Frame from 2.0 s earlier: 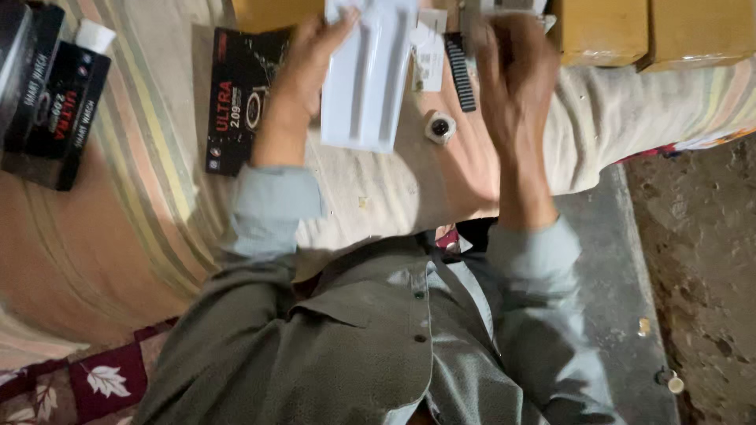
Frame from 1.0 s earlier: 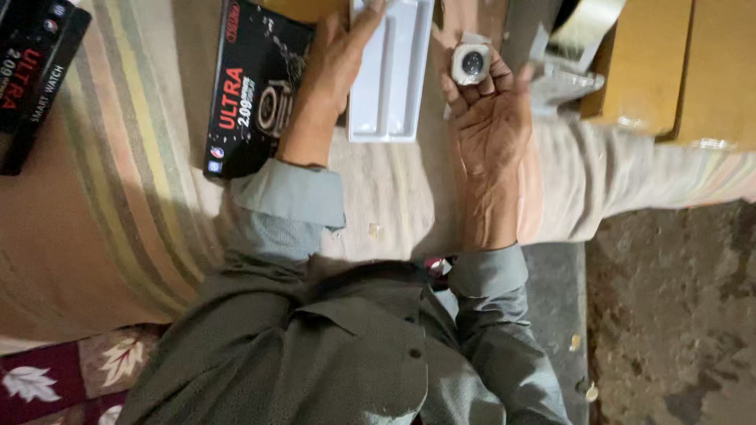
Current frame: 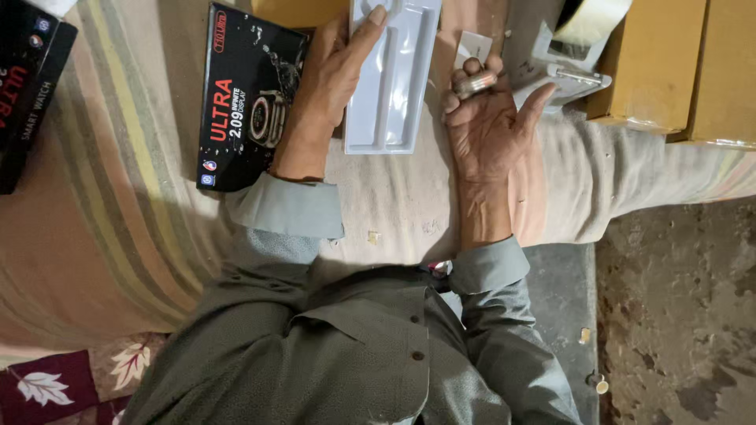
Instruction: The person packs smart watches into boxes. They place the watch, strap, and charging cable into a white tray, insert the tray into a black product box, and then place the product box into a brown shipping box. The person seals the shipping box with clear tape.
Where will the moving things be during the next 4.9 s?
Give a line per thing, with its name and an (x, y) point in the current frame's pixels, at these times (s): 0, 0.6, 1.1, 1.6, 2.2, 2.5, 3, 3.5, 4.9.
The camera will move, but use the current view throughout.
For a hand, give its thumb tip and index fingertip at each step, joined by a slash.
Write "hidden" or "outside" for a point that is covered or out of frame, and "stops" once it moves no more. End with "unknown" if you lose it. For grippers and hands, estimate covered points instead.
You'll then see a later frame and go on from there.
white plastic tray: (391, 59) (394, 63) (396, 63) (398, 71) (398, 69) (399, 68) (399, 68) (398, 60) (439, 127)
smart watch body: (475, 84) (486, 105) (495, 123) (515, 140) (470, 172) (496, 165) (490, 152) (498, 119) (460, 54)
left hand: (378, 21)/(385, 13) (375, 26)/(389, 8) (377, 24)/(389, 4) (389, 28)/(391, 30) (385, 30)/(385, 47) (379, 35)/(386, 35) (389, 28)/(395, 36) (387, 22)/(383, 21) (447, 63)/(451, 68)
right hand: (558, 88)/(489, 69) (575, 95)/(508, 31) (559, 84)/(513, 38) (581, 99)/(527, 49) (429, 171)/(483, 101) (524, 132)/(536, 75) (524, 114)/(490, 77) (520, 121)/(512, 88) (469, 79)/(456, 54)

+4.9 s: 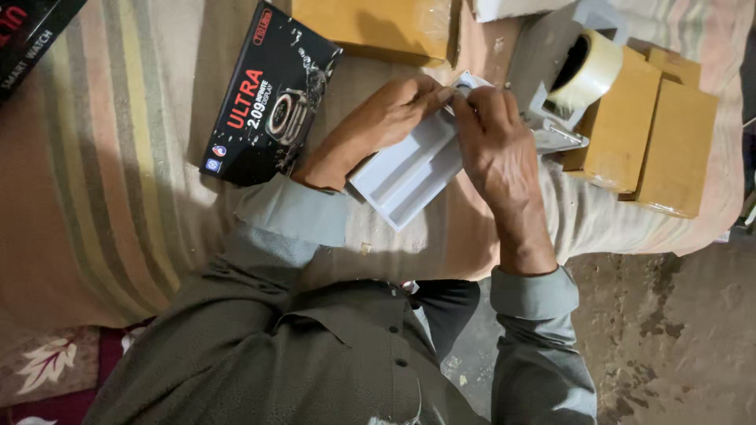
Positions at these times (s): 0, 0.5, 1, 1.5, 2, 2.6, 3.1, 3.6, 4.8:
white plastic tray: (428, 153) (413, 105) (390, 86) (394, 95) (407, 82) (413, 85) (418, 86) (410, 98) (412, 101)
smart watch body: (465, 93) (419, 44) (413, 39) (408, 33) (402, 28) (415, 32) (417, 35) (412, 44) (412, 59)
long black ribbed strap: hidden (487, 138) (483, 141) (489, 160) (435, 129) (421, 117) (427, 113) (427, 105) (425, 113)
left hand: (443, 99)/(442, 104) (419, 67)/(410, 62) (374, 42)/(356, 62) (379, 52)/(364, 69) (393, 34)/(378, 46) (402, 43)/(391, 44) (404, 45)/(396, 50) (400, 47)/(394, 59) (401, 53)/(391, 50)
right hand: (467, 115)/(460, 92) (486, 158)/(491, 149) (466, 157)/(486, 160) (495, 174)/(484, 179) (447, 157)/(442, 159) (425, 139)/(437, 145) (426, 136)/(435, 141) (412, 140)/(416, 122) (485, 145)/(492, 144)

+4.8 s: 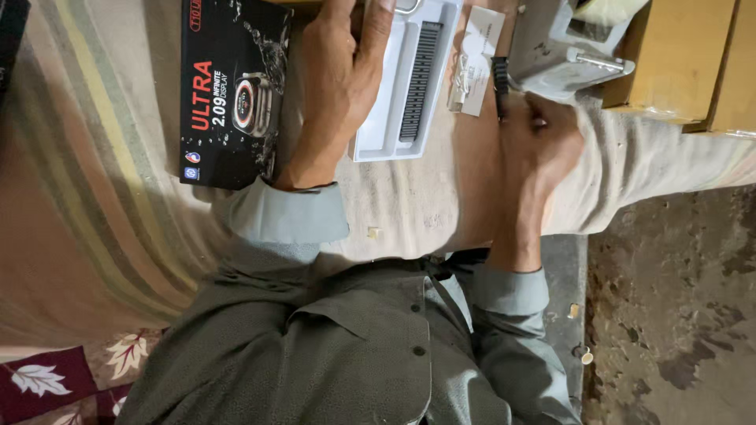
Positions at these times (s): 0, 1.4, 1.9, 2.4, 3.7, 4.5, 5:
white plastic tray: (410, 61) (412, 66) (407, 72) (410, 64) (418, 34) (392, 36) (435, 52)
smart watch body: (404, 4) (407, 6) (404, 8) outside outside outside outside
long black ribbed strap: (419, 83) (425, 90) (416, 103) (418, 108) (435, 29) (411, 82) (441, 104)
short black strap with buckle: (501, 89) (488, 143) (453, 114) (428, 86) (436, 55) (411, 42) (447, 71)
white charging cable: (465, 71) (465, 71) (465, 71) (465, 71) (401, 64) (378, 71) (417, 96)
white paper manual: (476, 61) (476, 61) (476, 61) (476, 61) (476, 61) (481, 59) (471, 99)
left hand: outside outside/(370, 19) outside outside/(384, 14) outside outside outside/(403, 11)
right hand: (513, 100)/(523, 96) (504, 133)/(523, 104) (473, 107)/(490, 89) (439, 92)/(458, 96) (402, 91)/(416, 89) (480, 78)/(495, 77) (492, 125)/(482, 131)

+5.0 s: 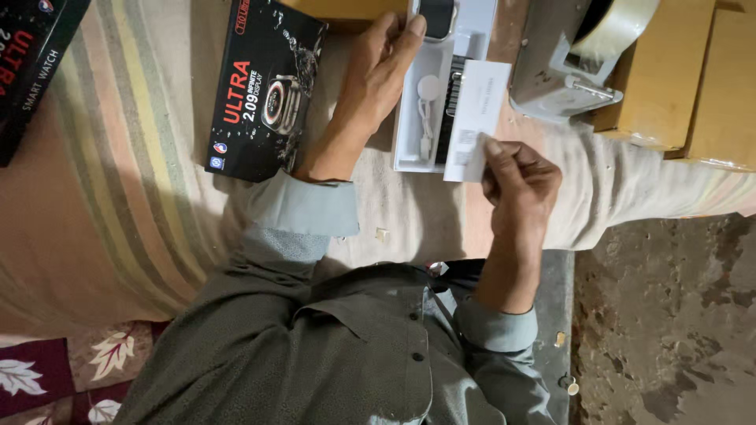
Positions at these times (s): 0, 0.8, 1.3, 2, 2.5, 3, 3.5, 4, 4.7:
white plastic tray: (444, 78) (442, 86) (445, 116) (465, 133) (475, 141) hidden hidden hidden hidden
smart watch body: (436, 17) (446, 24) (476, 63) (508, 89) hidden hidden hidden hidden hidden
long black ribbed strap: (448, 124) (449, 120) (433, 163) (442, 176) hidden hidden hidden hidden hidden
short black strap with buckle: (455, 94) (456, 99) (453, 143) (466, 159) hidden hidden hidden hidden hidden
white paper manual: (476, 120) (422, 115) (418, 133) (441, 137) hidden hidden hidden hidden hidden
black Ultra smart watch box: (265, 90) (265, 90) (265, 90) (360, 100) (529, 140) (512, 147) (525, 152) stops
brown cardboard shipping box: (347, 8) (347, 8) (347, 8) (347, 8) (347, 8) (347, 8) (459, 109) (576, 216) (518, 258)
left hand: (419, 24)/(416, 41) (429, 32)/(425, 43) (459, 54)/(451, 64) (344, 146)/(310, 59) (455, 174)/(470, 71) (409, 152)/(474, 99) unknown
right hand: (494, 144)/(485, 150) (430, 135)/(439, 147) (469, 130)/(458, 136) (481, 158)/(466, 158) (486, 142)/(466, 138) (516, 144)/(527, 123) (505, 151)/(522, 129) (560, 152)/(529, 138) (526, 121)/(469, 140)

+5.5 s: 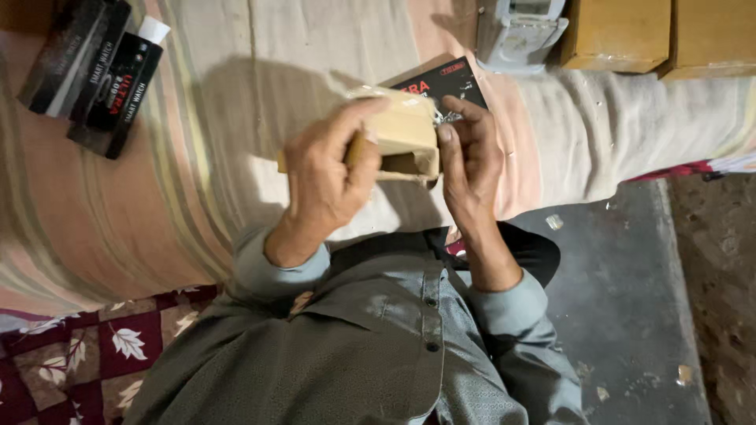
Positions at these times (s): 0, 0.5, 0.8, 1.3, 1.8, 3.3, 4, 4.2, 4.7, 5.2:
black Ultra smart watch box: (437, 99) (418, 104) (536, 102) (541, 129) (437, 145) hidden hidden hidden hidden hidden
brown cardboard shipping box: (373, 146) (357, 149) (354, 142) (368, 144) (359, 149) (416, 132) (435, 103) (430, 105) (354, 79) (352, 83)
left hand: (363, 131)/(372, 105) (356, 148)/(364, 112) (380, 131)/(383, 104) (419, 131)/(416, 102) (416, 125)/(414, 106) (409, 69)/(429, 63) (477, 166)/(442, 68) (460, 149)/(462, 58) (455, 78)/(430, 21) (479, 63)/(430, 32)
right hand: (446, 126)/(452, 103) (442, 113)/(476, 98) (599, 115)/(604, 104) (619, 144)/(630, 130) (453, 154)/(461, 126) (503, 109)/(481, 79) (510, 136)/(490, 77) (540, 143)/(493, 85) (537, 41)/(550, 36) outside/(551, 15)

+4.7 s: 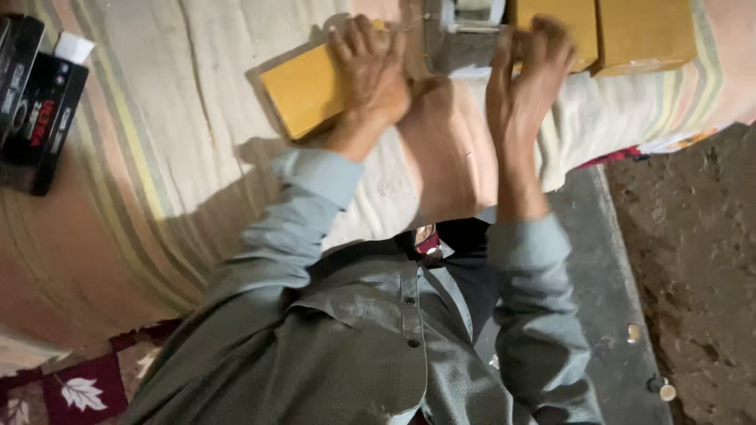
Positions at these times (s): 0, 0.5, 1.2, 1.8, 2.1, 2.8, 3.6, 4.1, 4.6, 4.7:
brown cardboard shipping box: (325, 83) (332, 88) (322, 89) (300, 109) (303, 107) (322, 95) (392, 90) (397, 100) (421, 104) (433, 102)
piece of clear tape: hidden hidden (459, 78) (390, 126) (360, 116) (357, 104) (405, 56) (408, 88) (417, 102) hidden
left hand: (422, 79)/(394, 22) (444, 65)/(394, 33) (436, 67)/(387, 25) (368, 147)/(332, 93) (372, 148)/(328, 88) (321, 142)/(316, 53) (384, 65)/(354, 24) (388, 103)/(371, 92) (408, 104)/(398, 62) (450, 109)/(439, 49)
right hand: (502, 45)/(513, 40) (508, 1)/(511, 20) (451, 86)/(454, 91) (402, 113)/(403, 127) (363, 113)/(385, 113) (392, 159)/(396, 147) (400, 71)/(445, 33) (408, 92)/(435, 79) (472, 89)/(457, 69) (469, 81)/(446, 67)

